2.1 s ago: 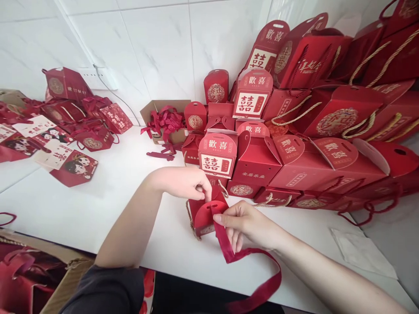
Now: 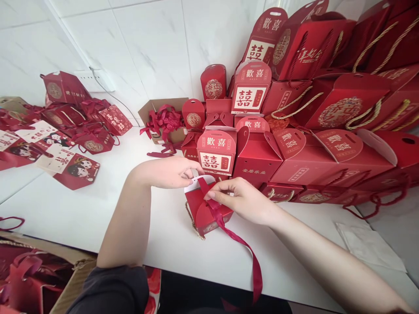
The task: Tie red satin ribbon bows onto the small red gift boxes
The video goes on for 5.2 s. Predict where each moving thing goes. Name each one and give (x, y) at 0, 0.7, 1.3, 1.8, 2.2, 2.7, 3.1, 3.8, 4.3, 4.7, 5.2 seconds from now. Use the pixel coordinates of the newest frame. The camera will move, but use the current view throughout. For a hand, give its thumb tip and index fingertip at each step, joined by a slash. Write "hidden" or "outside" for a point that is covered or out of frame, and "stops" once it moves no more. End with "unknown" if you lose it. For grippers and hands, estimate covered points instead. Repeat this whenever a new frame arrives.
small red gift box with gold cord handles: (208, 208) (208, 210) (208, 208) (208, 208) (211, 208) (228, 205) stops
red satin ribbon: (227, 230) (227, 231) (224, 225) (210, 204) (209, 191) (216, 190) (213, 191) (227, 177) (226, 184) (226, 185) (234, 185)
left hand: (189, 184)/(206, 179) (202, 187)/(205, 190) (192, 170)/(189, 174) (167, 140)/(160, 147) (156, 138)/(153, 149) (155, 146)/(151, 155) (88, 127)/(99, 140) (238, 164)/(227, 165) (247, 172)/(231, 171) (245, 169)/(230, 169) (248, 177)/(238, 161)
right hand: (207, 193)/(206, 204) (208, 198)/(205, 204) (217, 194)/(219, 199) (228, 226)/(220, 238) (250, 205)/(251, 200) (269, 191)/(276, 200) (277, 175)/(272, 178) (242, 166)/(246, 163) (238, 176)/(235, 171) (236, 176)/(239, 177) (248, 160)/(248, 176)

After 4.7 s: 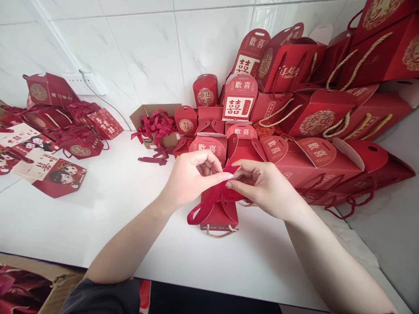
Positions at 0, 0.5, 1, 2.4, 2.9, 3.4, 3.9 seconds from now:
small red gift box with gold cord handles: (219, 214) (219, 214) (222, 213) (224, 220) (222, 224) (221, 225) (224, 222)
red satin ribbon: (216, 191) (224, 192) (264, 164) (203, 187) (208, 201) (208, 201) (214, 196)
left hand: (234, 175)/(220, 176) (236, 184)/(228, 168) (225, 215)/(240, 188) (226, 217)/(229, 212) (225, 217)/(225, 216) (225, 217)/(214, 214) (225, 217)/(226, 215)
right hand: (225, 182)/(229, 183) (236, 168)/(237, 183) (304, 114)/(289, 144) (191, 150)/(186, 157) (232, 214)/(222, 208) (223, 210)/(220, 203) (248, 195)/(246, 183)

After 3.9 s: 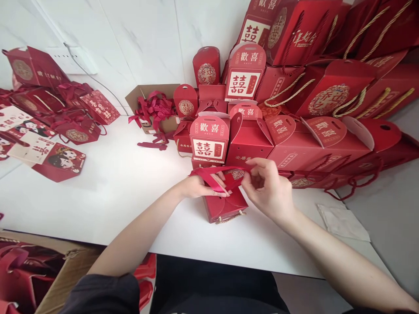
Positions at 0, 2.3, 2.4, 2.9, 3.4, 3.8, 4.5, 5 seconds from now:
red satin ribbon: (215, 177) (202, 196) (203, 195) (209, 195) (225, 205) (223, 201) (226, 201) (227, 200)
left hand: (225, 198)/(226, 196) (226, 192)/(218, 194) (227, 194)/(222, 198) (225, 195)/(228, 196) (223, 193)/(223, 195) (220, 187)/(222, 189) (222, 190)/(227, 191) (224, 190)/(226, 190)
right hand: (248, 175)/(248, 163) (215, 193)/(214, 189) (226, 190)/(229, 187) (234, 223)/(239, 228) (231, 185)/(223, 181) (228, 187)/(222, 187) (236, 190)/(232, 186) (239, 190)/(232, 186)

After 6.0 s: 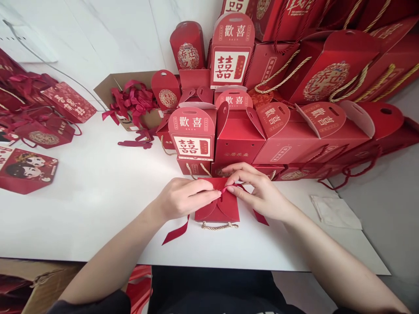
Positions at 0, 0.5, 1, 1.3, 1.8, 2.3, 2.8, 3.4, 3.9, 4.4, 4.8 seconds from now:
red satin ribbon: (224, 190) (226, 191) (217, 196) (216, 196) (216, 198) (217, 197) (214, 196) (215, 195) (216, 191) (212, 192) (213, 192)
left hand: (212, 194)/(216, 194) (212, 195)/(217, 195) (210, 202)/(199, 197) (202, 196)/(192, 205) (188, 201)/(189, 206) (190, 205)/(188, 217) (194, 206)/(194, 210) (216, 198)/(219, 194) (216, 199)/(215, 192) (215, 192)/(215, 190) (216, 194)/(203, 188)
right hand: (231, 188)/(228, 189) (233, 177)/(230, 188) (228, 190)/(228, 185) (231, 190)/(230, 186) (238, 193)/(242, 190) (237, 198)/(246, 203) (234, 196)/(242, 203) (229, 195)/(236, 202) (230, 198)/(222, 196) (216, 195)/(212, 183) (220, 183)/(219, 187)

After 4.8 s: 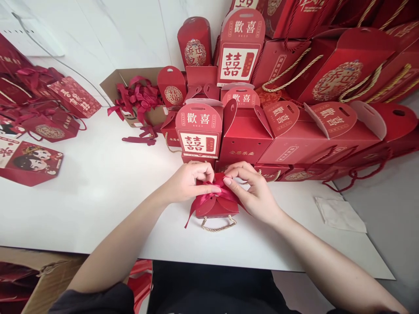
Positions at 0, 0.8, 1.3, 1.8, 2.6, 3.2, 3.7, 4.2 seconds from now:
left hand: (221, 191)/(208, 185) (218, 183)/(210, 186) (221, 196)/(214, 186) (217, 184)/(216, 185) (212, 185)/(219, 187) (214, 189)/(205, 187) (210, 188)/(203, 193) (199, 187)/(197, 187)
right hand: (224, 181)/(224, 184) (222, 192)/(221, 189) (228, 188)/(221, 196) (227, 190)/(222, 199) (227, 191)/(226, 190) (223, 189)/(223, 190) (227, 185)/(229, 190) (238, 186)/(241, 188)

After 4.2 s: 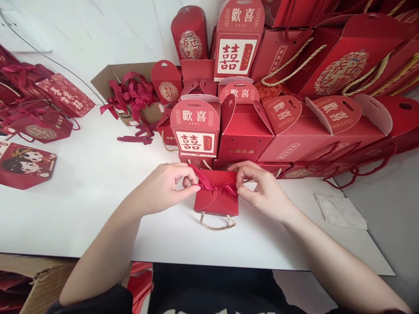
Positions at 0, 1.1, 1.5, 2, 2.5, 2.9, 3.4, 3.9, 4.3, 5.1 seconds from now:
left hand: (197, 188)/(195, 188) (197, 190)/(205, 195) (195, 187)/(211, 196) (196, 184)/(205, 184) (211, 180)/(204, 191) (211, 178)/(200, 189) (218, 189)/(204, 198) (215, 180)/(201, 196) (222, 185)/(207, 195) (224, 198)/(209, 199)
right hand: (238, 186)/(241, 188) (229, 186)/(235, 194) (229, 184)/(233, 192) (230, 183)/(237, 192) (231, 181)/(235, 193) (232, 180)/(242, 193) (242, 175)/(248, 183) (236, 199)/(254, 209) (261, 222)/(254, 222) (228, 193)/(237, 197)

